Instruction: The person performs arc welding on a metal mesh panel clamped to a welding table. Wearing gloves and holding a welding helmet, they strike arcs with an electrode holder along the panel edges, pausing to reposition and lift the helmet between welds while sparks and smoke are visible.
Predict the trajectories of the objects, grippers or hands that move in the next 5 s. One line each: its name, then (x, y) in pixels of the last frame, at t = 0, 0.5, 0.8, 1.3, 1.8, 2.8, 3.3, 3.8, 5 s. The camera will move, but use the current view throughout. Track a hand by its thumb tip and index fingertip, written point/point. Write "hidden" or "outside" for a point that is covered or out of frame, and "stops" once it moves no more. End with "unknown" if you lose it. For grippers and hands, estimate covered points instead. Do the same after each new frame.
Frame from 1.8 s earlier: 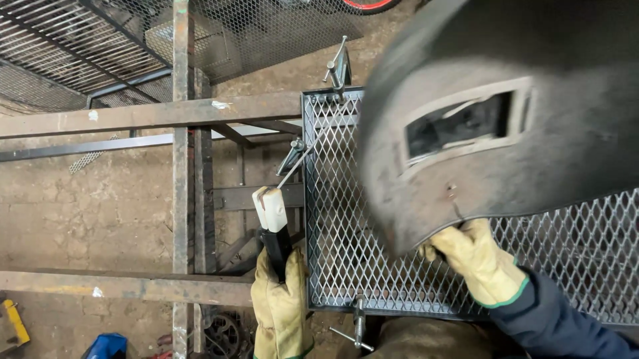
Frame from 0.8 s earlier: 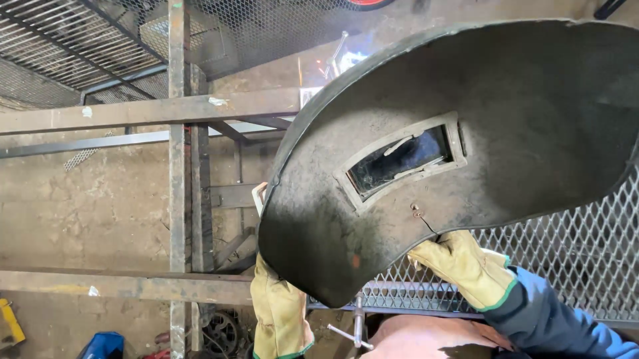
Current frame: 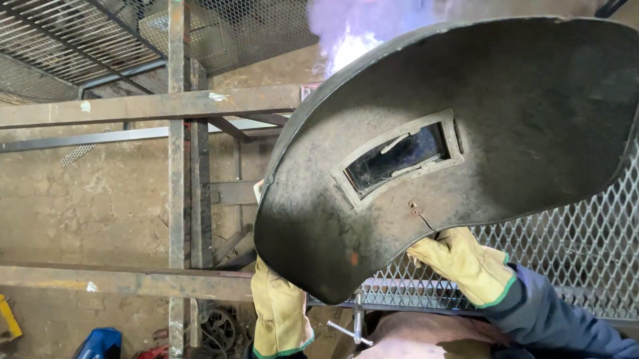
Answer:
dark handheld welding shield: (427, 148) (428, 147) (428, 147) (547, 122) (522, 155) (487, 159) (479, 172) (468, 165) (464, 165)
electrode holder with welding rod: (258, 193) (259, 191) (260, 190) (251, 270) outside outside outside outside outside
left hand: (267, 278)/(250, 263) (294, 295)/(260, 267) (303, 252)/(272, 231) (277, 294)/(271, 285) outside/(260, 358) outside outside outside outside
right hand: (407, 239)/(405, 241) (408, 238)/(406, 243) (410, 237)/(410, 245) (466, 235)/(457, 241) (467, 265)/(460, 267) (447, 274)/(443, 275) (437, 289)/(439, 296) (437, 288)/(437, 294) (436, 286)/(434, 294)

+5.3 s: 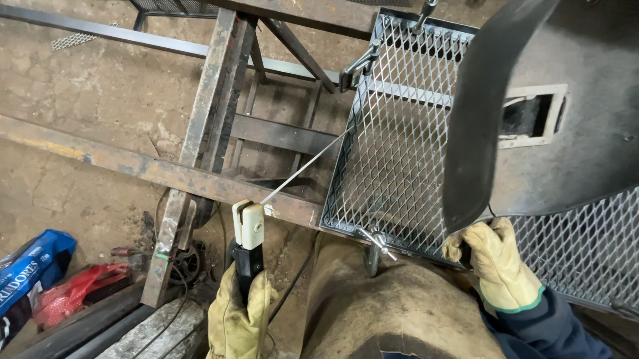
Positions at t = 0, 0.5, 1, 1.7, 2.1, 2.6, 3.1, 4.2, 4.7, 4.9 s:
dark handheld welding shield: (537, 110) (432, 170) (430, 172) (429, 170) (427, 170) (426, 171) (560, 105) (543, 96) (453, 123) (440, 130)
electrode holder with welding rod: (249, 246) (250, 243) (250, 243) (252, 242) (252, 242) (253, 242) (244, 249) (269, 197) (274, 192) (268, 190)
left hand: (262, 280)/(247, 260) (265, 275)/(251, 258) (265, 272)/(257, 265) (267, 269)/(256, 262) (266, 271)/(262, 266) (268, 271)/(260, 262) (257, 280)/(246, 260) (284, 226)/(268, 211) (287, 221)/(272, 206) (289, 222)/(270, 205)
right hand: (466, 223)/(459, 239) (423, 250)/(418, 247) (423, 252)/(419, 246) (425, 252)/(422, 247) (424, 252)/(421, 249) (426, 252)/(421, 248) (481, 217)/(468, 217) (472, 192)/(460, 194) (432, 220)/(426, 219) (427, 226)/(422, 223)

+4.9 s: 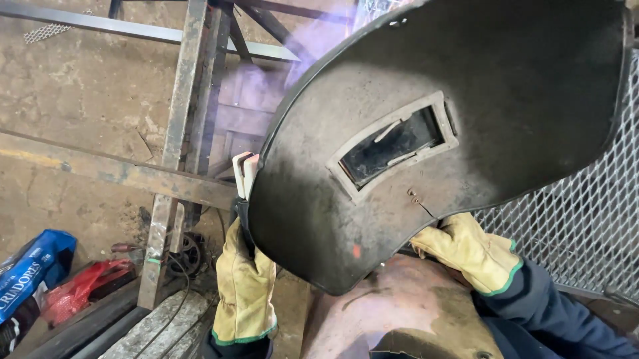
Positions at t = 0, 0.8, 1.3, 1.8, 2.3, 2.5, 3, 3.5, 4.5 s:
dark handheld welding shield: (424, 128) (422, 125) (421, 125) (508, 91) (610, 87) (609, 85) (559, 53) (555, 59) (508, 81)
electrode holder with welding rod: (245, 199) (246, 198) (245, 197) (244, 207) (234, 225) (193, 215) (212, 135) (223, 114) (235, 111)
left hand: (268, 232)/(249, 215) (269, 229)/(249, 213) (268, 227)/(253, 212) (259, 237)/(247, 221) (251, 257)/(240, 242) (223, 246)/(227, 235) (231, 175)/(220, 162) (234, 152)/(228, 147) (246, 148)/(241, 138)
right hand: (411, 230)/(407, 226) (411, 229)/(410, 225) (408, 228)/(407, 223) (447, 209)/(439, 208) (508, 190)/(489, 193) (502, 191)/(484, 196) (470, 177)/(461, 195) (469, 169)/(460, 180) (449, 196)/(437, 204)

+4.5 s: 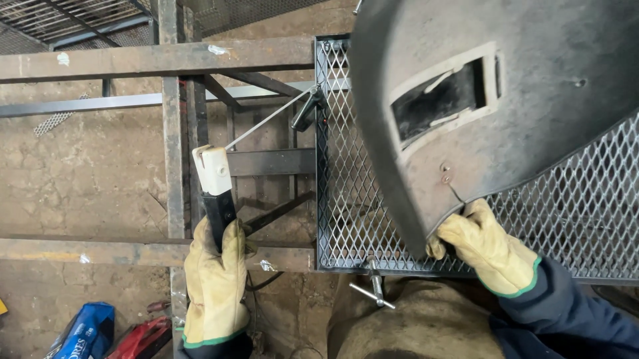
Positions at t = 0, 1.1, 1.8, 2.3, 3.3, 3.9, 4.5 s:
dark handheld welding shield: (474, 100) (403, 140) (403, 143) (405, 140) (575, 93) (550, 87) (526, 95)
electrode holder with welding rod: (217, 192) (211, 185) (213, 185) (214, 185) (209, 177) (218, 165) (238, 148)
left hand: (233, 226)/(228, 215) (213, 226)/(228, 207) (214, 223)/(235, 204) (223, 221)/(235, 203) (234, 212)/(220, 203) (236, 198)/(226, 184) (254, 178)/(248, 171)
right hand: (445, 224)/(436, 233) (407, 241)/(400, 241) (406, 243)/(399, 242) (408, 242)/(403, 241) (507, 191)/(482, 183) (490, 179)/(466, 171) (457, 187)/(453, 187)

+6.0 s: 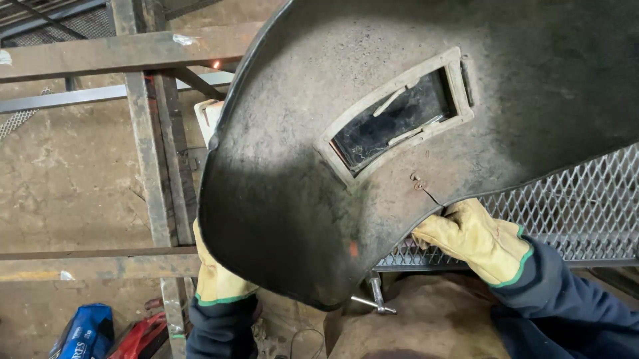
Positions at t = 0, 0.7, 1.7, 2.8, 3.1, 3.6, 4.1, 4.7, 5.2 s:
dark handheld welding shield: (409, 120) (412, 120) (543, 79) (388, 123) (392, 120) (392, 120) (427, 103) (576, 92) (580, 91)
electrode holder with welding rod: (207, 125) (210, 124) (204, 170) (189, 117) (192, 116) (194, 117) (214, 159) (179, 223) (196, 214)
left hand: (220, 190)/(232, 171) (232, 186)/(236, 175) (228, 201)/(218, 191) (219, 199)/(225, 177) (226, 190)/(228, 173) (232, 187)/(229, 174) (235, 193)/(227, 182) (214, 246)/(214, 239) (228, 241)/(215, 229)
right hand: (411, 219)/(406, 218) (414, 220)/(408, 216) (477, 175)/(455, 172) (408, 221)/(402, 214) (408, 220)/(403, 214) (406, 220)/(401, 209) (421, 209)/(415, 204) (500, 197)/(474, 180) (503, 192)/(478, 185)

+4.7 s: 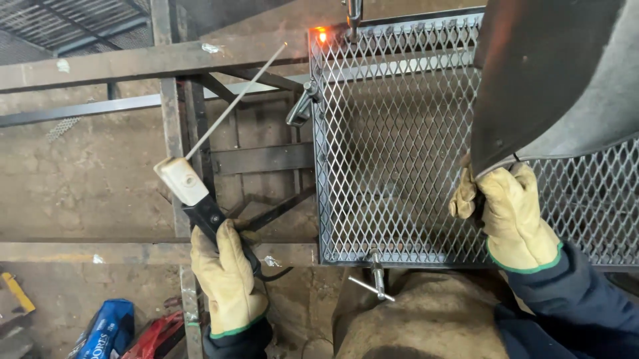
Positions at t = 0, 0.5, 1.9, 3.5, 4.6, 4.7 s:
dark handheld welding shield: (554, 80) (560, 80) (499, 189) (579, 143) (518, 209) (533, 217)
electrode holder with welding rod: (196, 200) (211, 192) (205, 323) hidden outside outside
left hand: (225, 223)/(226, 218) (237, 217)/(227, 208) (232, 339)/(232, 322) unknown
right hand: (486, 179)/(466, 168) (490, 177)/(470, 173) (456, 297)/(450, 307) (536, 264)/(527, 270) (459, 291)/(450, 289) (469, 293)/(462, 303)

